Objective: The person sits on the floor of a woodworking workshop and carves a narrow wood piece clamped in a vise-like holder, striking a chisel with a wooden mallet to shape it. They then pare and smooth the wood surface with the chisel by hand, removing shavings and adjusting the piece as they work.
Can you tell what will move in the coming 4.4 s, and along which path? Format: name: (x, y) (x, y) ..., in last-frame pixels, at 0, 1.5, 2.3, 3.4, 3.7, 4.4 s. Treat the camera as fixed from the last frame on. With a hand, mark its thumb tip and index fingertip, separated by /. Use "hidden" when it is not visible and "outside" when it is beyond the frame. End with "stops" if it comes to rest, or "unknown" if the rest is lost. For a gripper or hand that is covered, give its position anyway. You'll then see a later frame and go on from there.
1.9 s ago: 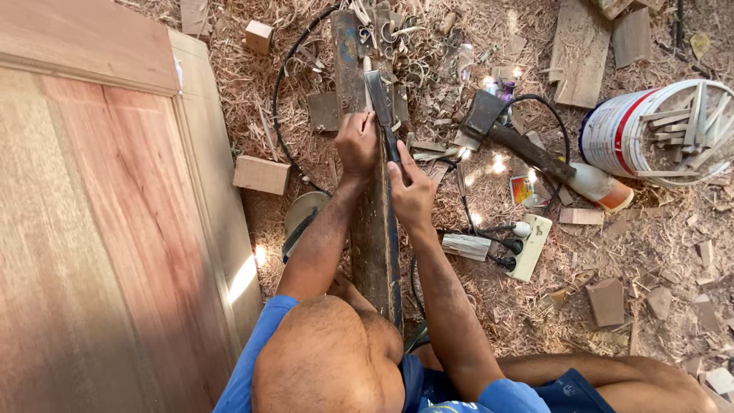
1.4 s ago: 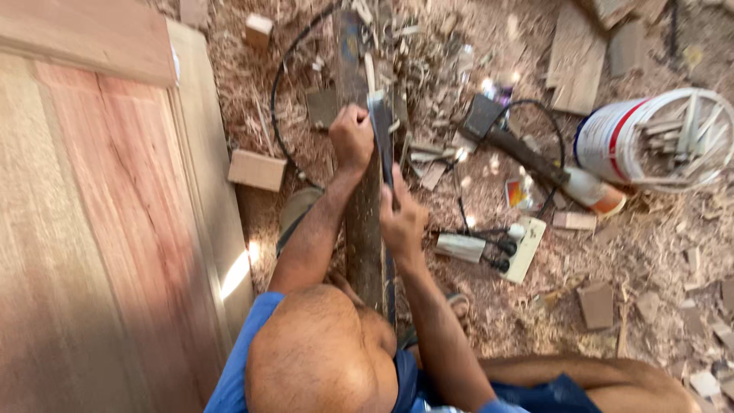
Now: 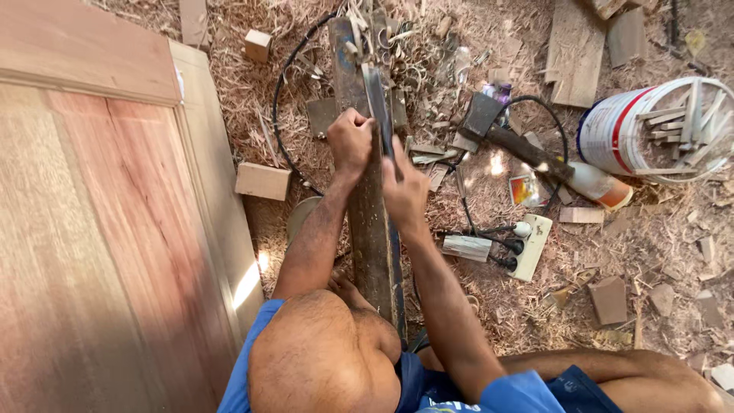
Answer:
steel chisel with wooden handle: (387, 131) (387, 164) (390, 165) (384, 122) (382, 123) (389, 138)
right hand: (388, 166)/(399, 142) (391, 204)/(401, 181) (396, 182)/(403, 161) (394, 164)/(402, 142) (392, 163)/(398, 142) (394, 172)/(404, 148)

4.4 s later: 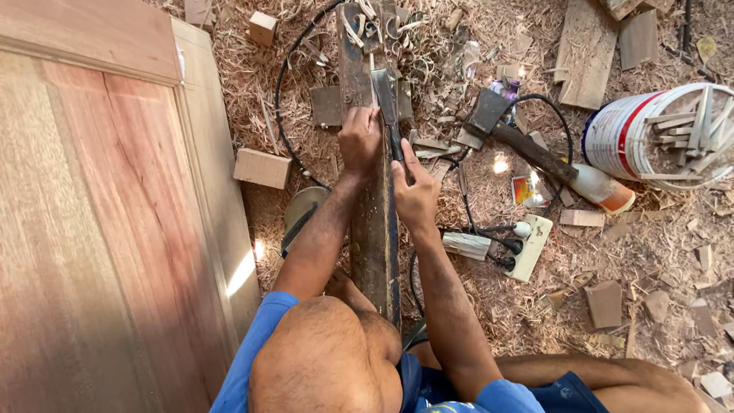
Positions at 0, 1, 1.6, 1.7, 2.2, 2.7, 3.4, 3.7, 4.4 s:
steel chisel with wooden handle: (392, 131) (393, 156) (391, 143) (393, 155) (390, 143) (392, 145) (389, 117) (408, 129) (391, 167)
right hand: (395, 166)/(407, 142) (394, 191)/(407, 166) (393, 180)/(405, 157) (396, 172)/(407, 149) (392, 181)/(405, 157) (392, 170)/(404, 146) (394, 154)/(402, 134) (410, 168)/(420, 146) (392, 199)/(403, 176)

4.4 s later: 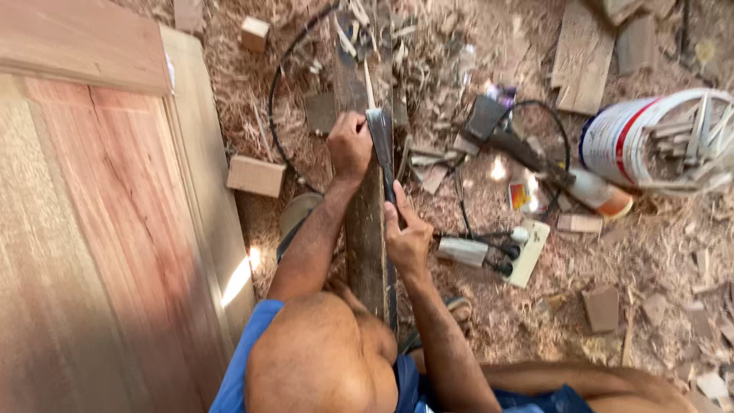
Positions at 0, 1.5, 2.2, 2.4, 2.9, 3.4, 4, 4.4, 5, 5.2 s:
steel chisel with wooden handle: (387, 172) (383, 124) (432, 147) (422, 158) (421, 159) (421, 159) (421, 159) (421, 159) (415, 160) (416, 162)
thin tapered wooden peg: (369, 89) (369, 98) (378, 104) (389, 117) (431, 159) hidden hidden hidden hidden hidden
pale flat wooden stick: hidden hidden (402, 158) (402, 158) (402, 158) (402, 158) (402, 158) (423, 166) (380, 143) (372, 122)
left hand: (364, 113)/(365, 117) (372, 117)/(366, 123) (365, 129)/(366, 126) (371, 146)/(383, 146) (404, 178)/(413, 189) (374, 179)/(380, 187) (370, 186)/(370, 192) (386, 196)/(384, 185) (368, 141)/(383, 144) (370, 139)/(378, 132)
right hand: (388, 205)/(399, 181) (389, 168)/(398, 145) (432, 180)/(439, 161) (418, 186)/(428, 168) (433, 169)/(434, 157) unknown

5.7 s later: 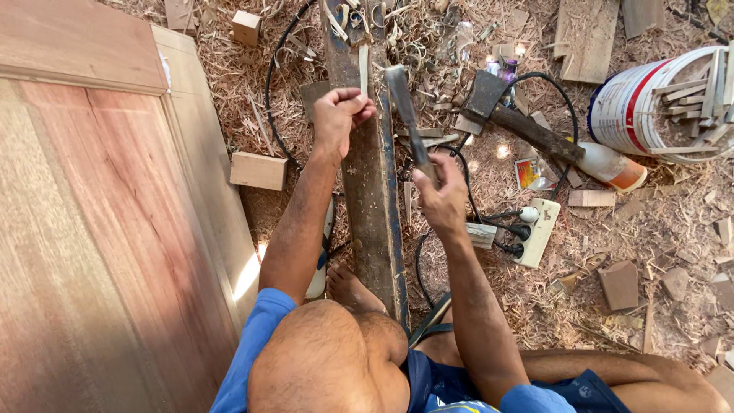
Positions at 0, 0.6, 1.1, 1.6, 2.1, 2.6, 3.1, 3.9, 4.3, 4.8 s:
steel chisel with wooden handle: (413, 132) (393, 125) (388, 159) (388, 139) (388, 140) (386, 122) (387, 118) (394, 116) (386, 122) (389, 152)
left hand: (363, 97)/(362, 91) (376, 102)/(364, 113) (369, 103)/(363, 110) (372, 108)/(364, 115) (374, 107)/(365, 115) (374, 106)/(366, 114) (376, 105)/(367, 114) (375, 100)/(369, 104) stops
right hand: (417, 172)/(426, 158) (402, 165)/(412, 136) (391, 200)/(406, 174) (393, 185)/(405, 159) (395, 169)/(405, 142) (395, 168)/(405, 143) (396, 155)/(405, 131) (403, 158)/(413, 132) (397, 156)/(410, 130) (394, 185)/(405, 160)

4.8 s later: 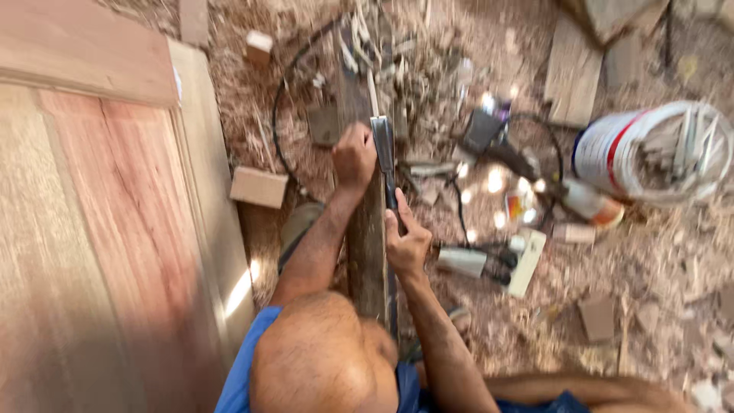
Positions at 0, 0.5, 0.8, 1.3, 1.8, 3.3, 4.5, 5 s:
steel chisel with wooden handle: (388, 176) (387, 161) (389, 149) (387, 153) (387, 148) (385, 157) (384, 155) (393, 145)
right hand: (389, 207)/(402, 184) (392, 194)/(402, 172) (390, 185)/(400, 162) (391, 182)/(401, 159) (391, 177)/(401, 154) (389, 195)/(399, 171) (385, 172)/(396, 148) (398, 184)/(410, 158)

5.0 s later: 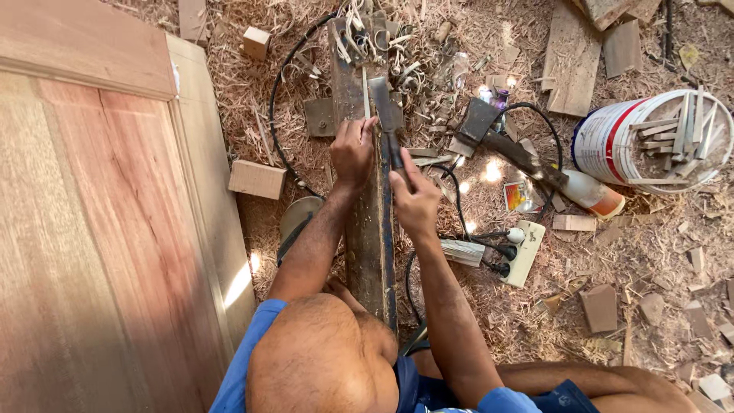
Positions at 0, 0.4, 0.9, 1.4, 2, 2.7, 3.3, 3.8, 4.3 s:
steel chisel with wooden handle: (391, 138) (386, 171) (382, 153) (387, 158) (381, 127) (381, 136) (378, 125) (383, 135) (378, 129)
right hand: (396, 176)/(408, 151) (390, 200)/(400, 175) (385, 198)/(397, 172) (388, 190)/(401, 165) (385, 177)/(399, 152) (385, 178)/(397, 155) (383, 167)/(394, 143) (391, 169)/(400, 145) (382, 165)/(392, 141)

